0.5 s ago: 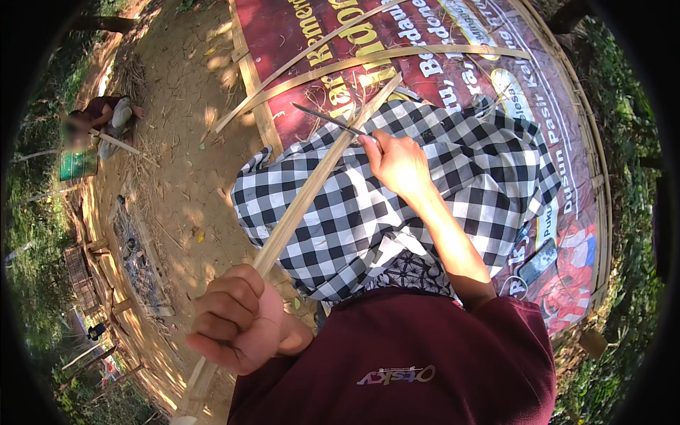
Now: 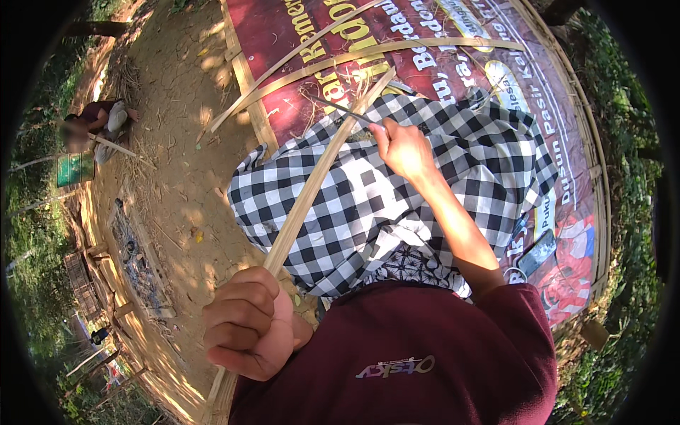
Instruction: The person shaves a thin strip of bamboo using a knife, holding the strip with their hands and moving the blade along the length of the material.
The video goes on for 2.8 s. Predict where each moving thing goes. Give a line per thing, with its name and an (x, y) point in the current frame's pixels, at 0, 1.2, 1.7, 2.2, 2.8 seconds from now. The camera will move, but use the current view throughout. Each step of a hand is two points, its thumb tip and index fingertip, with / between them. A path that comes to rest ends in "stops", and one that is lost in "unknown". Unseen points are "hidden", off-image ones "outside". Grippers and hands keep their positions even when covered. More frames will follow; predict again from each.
long pale bamboo strip: (301, 210) (287, 187) stops
narrow steel knife: (356, 116) (308, 166) (358, 108) (330, 126) (319, 141)
left hand: (180, 340)/(234, 335) (153, 320)/(206, 322) (149, 311)/(203, 318) (156, 327)/(213, 330) (156, 324)/(211, 325)
right hand: (369, 122)/(388, 137) (335, 187)/(351, 187) (368, 115)/(379, 132) (348, 146)/(364, 143) (343, 164)/(352, 164)

